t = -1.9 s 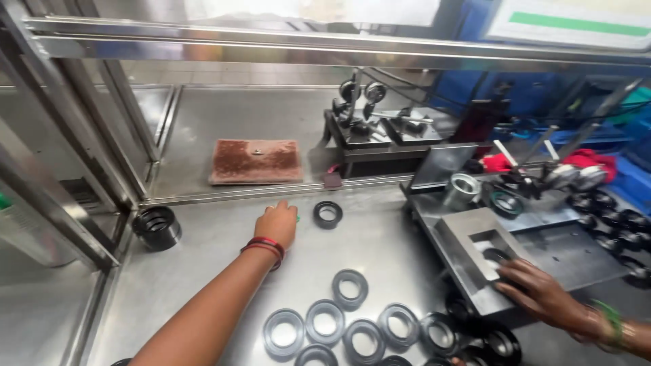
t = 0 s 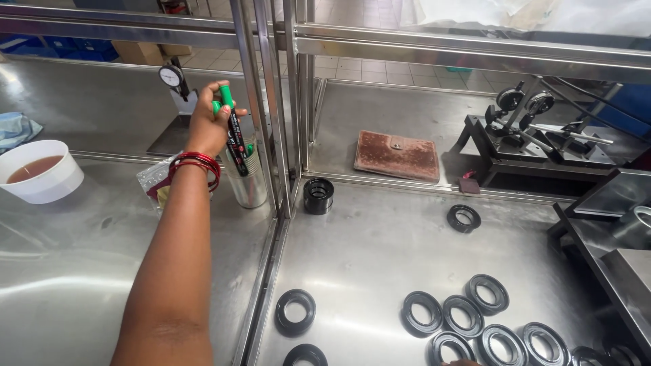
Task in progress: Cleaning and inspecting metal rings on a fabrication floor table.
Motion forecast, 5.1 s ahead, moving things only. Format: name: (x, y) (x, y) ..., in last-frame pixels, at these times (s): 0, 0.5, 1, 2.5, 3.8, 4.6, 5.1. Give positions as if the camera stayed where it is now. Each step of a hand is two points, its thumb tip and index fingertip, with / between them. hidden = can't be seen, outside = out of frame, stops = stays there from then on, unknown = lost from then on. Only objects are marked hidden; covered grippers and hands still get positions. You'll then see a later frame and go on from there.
green-capped markers: (233, 130) (225, 163) (245, 142) (259, 144) (279, 175) stops
black metal ring: (295, 311) (295, 311) (295, 311) (295, 311) (281, 292) (226, 307) (226, 307)
black metal ring: (305, 357) (305, 357) (305, 357) (305, 357) (290, 340) (201, 349) (201, 349)
left hand: (227, 105)/(226, 82) (235, 136)/(246, 120) (227, 102)/(234, 93) (250, 137)/(254, 119) (284, 332)/(279, 306) outside outside

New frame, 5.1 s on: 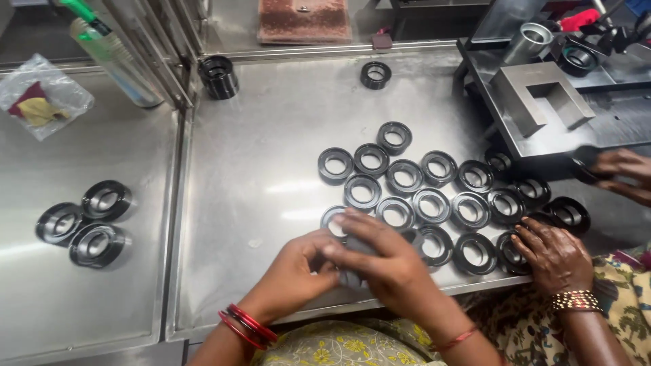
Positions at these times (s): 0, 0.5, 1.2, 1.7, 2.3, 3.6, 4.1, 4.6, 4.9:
dark grey cloth: (356, 259) (371, 253) (380, 277) (382, 288) (388, 304) (385, 275) (377, 325) (329, 239) (393, 257)
black metal ring: (344, 262) (359, 252) (368, 244) (370, 249) (372, 247) (342, 217) (368, 256) (327, 249) (289, 242)
left hand: (346, 272)/(342, 262) (372, 273)/(363, 254) (368, 276)/(350, 262) (374, 275)/(356, 263) (376, 278)/(367, 257) (334, 223)/(350, 191) (381, 259)/(376, 205) (322, 227)/(319, 215) (299, 243)/(283, 222)
right hand: (495, 249)/(475, 220) (535, 251)/(516, 234) (535, 249)/(512, 237) (535, 249)/(512, 235) (534, 247)/(511, 234) (534, 250)/(511, 234) (549, 246)/(526, 237) (562, 237)/(535, 227) (559, 239)/(532, 231)

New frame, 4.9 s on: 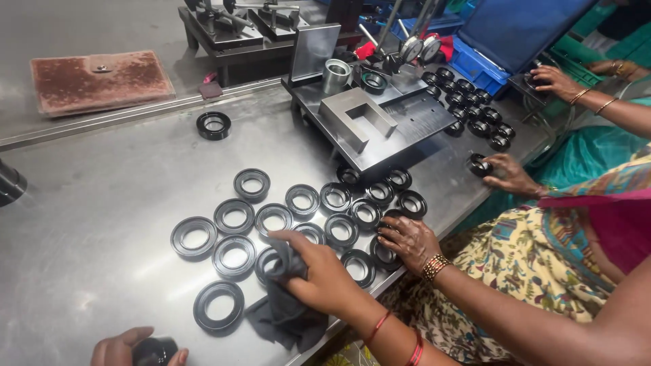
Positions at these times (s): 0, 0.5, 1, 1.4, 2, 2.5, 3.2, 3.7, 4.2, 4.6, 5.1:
dark grey cloth: (285, 303) (315, 292) (483, 228) (277, 308) (273, 352) (273, 361) (288, 353) (270, 353) outside (277, 280) (265, 292)
black metal ring: (155, 353) (125, 329) (148, 328) (81, 364) stops
black metal ring: (219, 306) (219, 306) (219, 306) (211, 314) (249, 315) (246, 321) (246, 302) (206, 335) (231, 317) (201, 346) outside
left hand: (173, 343)/(143, 328) (172, 332)/(138, 324) (175, 342)/(149, 323) (220, 342)/(206, 329) (259, 361)/(242, 352) outside/(237, 361) (211, 343)/(227, 313) (161, 330)/(202, 273) (249, 314)/(218, 298) (232, 332)/(202, 319) (181, 271)/(180, 247)
right hand: (401, 227)/(383, 228) (395, 230)/(383, 219) (505, 199)/(499, 191) (288, 306)/(262, 272) (241, 325)/(212, 302) (236, 329)/(210, 303) (280, 321)/(263, 299) (267, 326)/(248, 306) (222, 331)/(207, 264) (273, 256)/(267, 203) (278, 275)/(250, 262)

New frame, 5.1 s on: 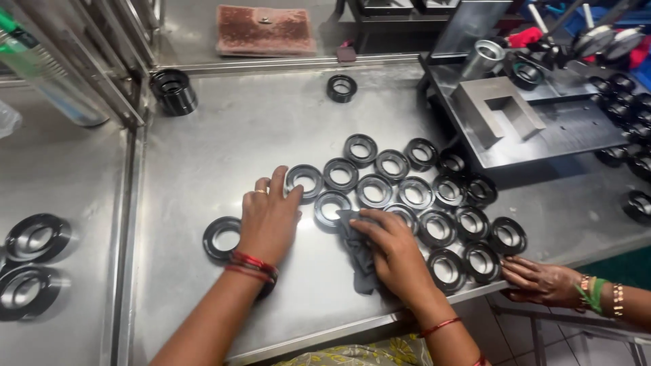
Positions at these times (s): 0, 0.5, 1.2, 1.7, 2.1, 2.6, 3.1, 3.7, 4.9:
dark grey cloth: (361, 254) (358, 251) (368, 302) (370, 304) (357, 255) (378, 311) (375, 316) (363, 317) (370, 305)
black metal ring: (303, 183) (344, 258) (351, 264) (356, 267) (349, 271) (355, 264) (349, 267) (346, 262) (347, 255)
left hand: (295, 208)/(299, 187) (351, 265)/(349, 251) (362, 307)/(342, 288) (363, 306)/(349, 291) (360, 297)/(352, 283) (359, 306)/(345, 290) (357, 306)/(351, 286) (349, 281)/(338, 286) (327, 277)/(338, 270)
right hand: (376, 244)/(355, 222) (350, 260)/(334, 246) (350, 261)/(334, 231) (363, 270)/(339, 234) (357, 269)/(333, 240) (355, 259)/(337, 262) (351, 265)/(334, 277) (347, 268)/(332, 268) (371, 278)/(358, 256)

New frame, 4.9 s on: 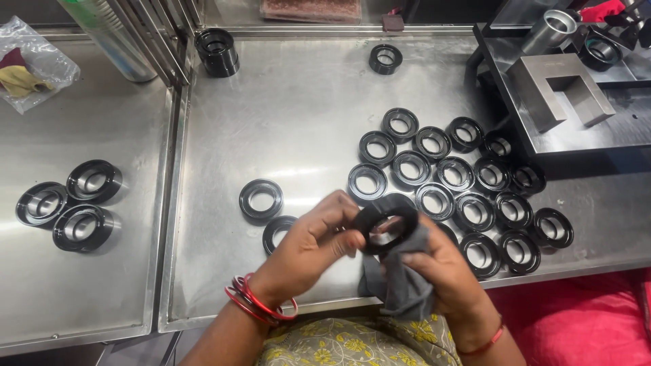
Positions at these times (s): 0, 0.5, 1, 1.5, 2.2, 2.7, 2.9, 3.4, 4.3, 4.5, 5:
dark grey cloth: (401, 280) (381, 259) (367, 301) (495, 158) (393, 218) (426, 254) (409, 289) (406, 291) (390, 282) (410, 286) (388, 264)
black metal ring: (387, 224) (354, 212) (382, 238) (352, 227) (294, 212) stops
black metal ring: (367, 183) (367, 183) (367, 183) (367, 183) (362, 186) (385, 244) (394, 242) (395, 238) (380, 230) (386, 232) (357, 216)
left hand: (364, 243)/(373, 240) (348, 217)/(363, 179) (410, 264)/(384, 212) (352, 200)/(369, 207) (341, 209)/(359, 187) (392, 267)/(376, 251) (395, 276)/(374, 261) (396, 283)/(381, 266) (387, 268)/(368, 256) (385, 269)/(373, 257) (347, 209)/(365, 184)
right hand: (404, 253)/(392, 231) (389, 252)/(387, 228) (365, 244)/(359, 219) (487, 150)/(550, 110) (410, 220)/(393, 195) (389, 247)/(370, 218) (391, 245)/(372, 211) (387, 240)/(374, 206) (387, 239)/(365, 202) (394, 244)/(375, 230) (391, 259)/(382, 228)

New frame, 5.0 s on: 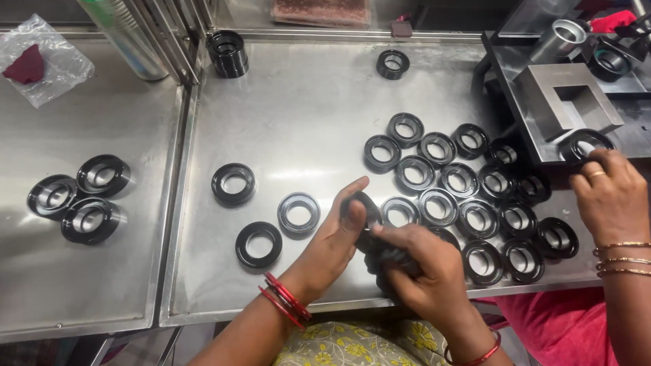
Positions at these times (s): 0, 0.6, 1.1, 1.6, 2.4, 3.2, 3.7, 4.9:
dark grey cloth: (392, 264) (380, 284) (423, 264) (410, 279) (412, 296) (425, 284) (417, 289) (473, 226)
black metal ring: (362, 216) (376, 214) (358, 224) (337, 236) stops
black metal ring: (399, 215) (399, 215) (399, 215) (395, 242) (405, 239) (416, 220) (397, 214) (390, 208)
left hand: (352, 208)/(371, 184) (390, 220)/(371, 210) (368, 256)/(370, 229) (414, 257)/(402, 243) (407, 280)/(384, 263) (389, 225)/(407, 218) (396, 212)/(412, 196) (377, 224)/(410, 196)
right hand: (395, 260)/(387, 229) (377, 227)/(384, 177) (436, 225)/(433, 186) (425, 242)/(407, 214) (404, 248)/(384, 207) (440, 258)/(432, 232) (505, 228)/(494, 207) (589, 149)/(602, 130)

